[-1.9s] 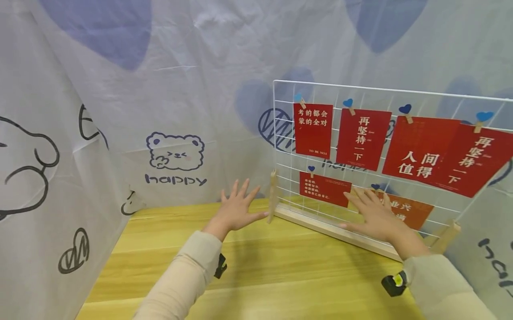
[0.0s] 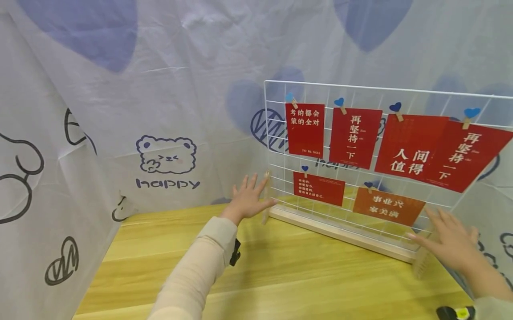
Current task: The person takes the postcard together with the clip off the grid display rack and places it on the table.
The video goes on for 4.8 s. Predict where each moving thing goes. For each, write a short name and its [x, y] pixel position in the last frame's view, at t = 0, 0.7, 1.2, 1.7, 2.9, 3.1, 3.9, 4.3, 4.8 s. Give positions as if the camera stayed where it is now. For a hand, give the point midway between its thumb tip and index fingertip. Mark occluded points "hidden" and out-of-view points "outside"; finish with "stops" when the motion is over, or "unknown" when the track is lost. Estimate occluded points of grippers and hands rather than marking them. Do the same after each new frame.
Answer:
right hand: [407, 215] [419, 219] [417, 217] [419, 215] [425, 216] stops

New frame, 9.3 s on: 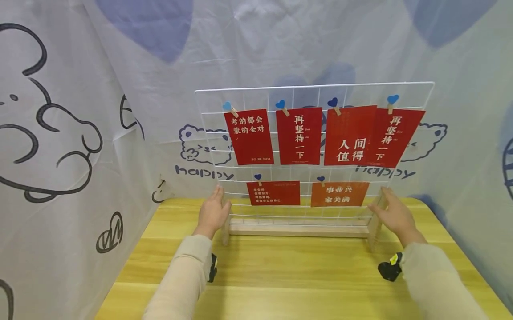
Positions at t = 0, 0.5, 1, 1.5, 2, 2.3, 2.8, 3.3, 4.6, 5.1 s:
left hand: [226, 190] [226, 191] [226, 191] [226, 190] [225, 189] [224, 188] [224, 189] [223, 184] [224, 161] [225, 148]

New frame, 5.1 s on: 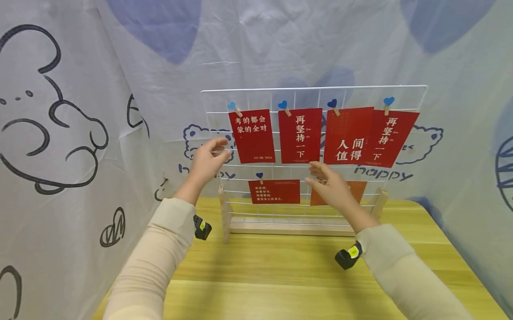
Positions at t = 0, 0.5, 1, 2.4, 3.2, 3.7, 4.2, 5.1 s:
left hand: [229, 146] [228, 133] [228, 117] [233, 110] [232, 107] [232, 108] [232, 107] [221, 109]
right hand: [302, 170] [297, 161] [286, 154] [271, 141] [270, 139] [268, 139] [267, 141] [269, 147]

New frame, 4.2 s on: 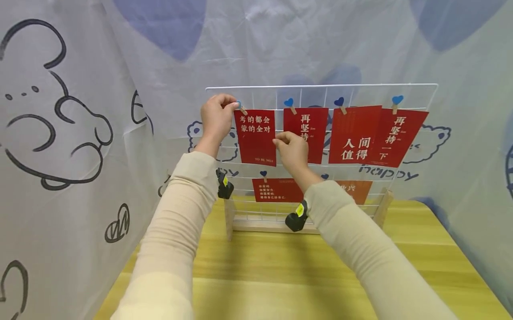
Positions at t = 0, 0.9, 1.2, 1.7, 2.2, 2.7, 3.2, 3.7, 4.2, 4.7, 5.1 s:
red postcard reading 考的都会 蒙的全对: [256, 137] [259, 140] [260, 144] [264, 152] [278, 156] [294, 166] [301, 186] [316, 205] [336, 220] [352, 231] [359, 237]
wooden clip with light blue heart: [241, 108] [231, 108] [229, 112] [226, 126] [229, 144] [229, 170] [228, 187] [228, 202] [224, 218] [223, 231] [222, 239]
left hand: [236, 105] [225, 107] [223, 112] [220, 124] [223, 142] [225, 165] [224, 183] [226, 198] [221, 211] [221, 224] [220, 232]
right hand: [272, 140] [274, 145] [275, 149] [280, 156] [292, 161] [307, 170] [315, 184] [328, 202] [348, 216] [364, 227] [369, 234]

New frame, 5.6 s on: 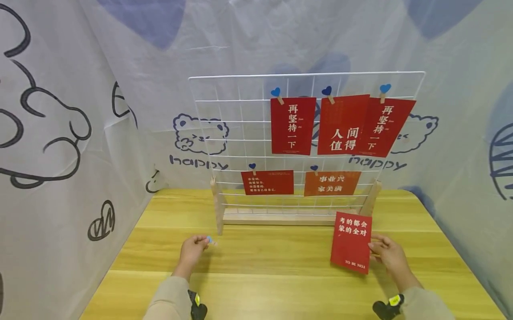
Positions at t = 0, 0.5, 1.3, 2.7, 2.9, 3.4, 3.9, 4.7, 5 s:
red postcard reading 考的都会 蒙的全对: [352, 243] [353, 252] [355, 261] stops
wooden clip with light blue heart: [212, 241] [212, 249] [215, 255] [212, 252] [213, 252] [213, 252] [213, 252] [213, 252] hidden
left hand: [209, 235] [209, 241] [214, 249] [210, 245] [206, 244] [212, 231] [221, 217] [233, 187] [235, 177]
right hand: [361, 234] [363, 244] [364, 248] [365, 252] [366, 250] [366, 243] [358, 229] [340, 196] [331, 185]

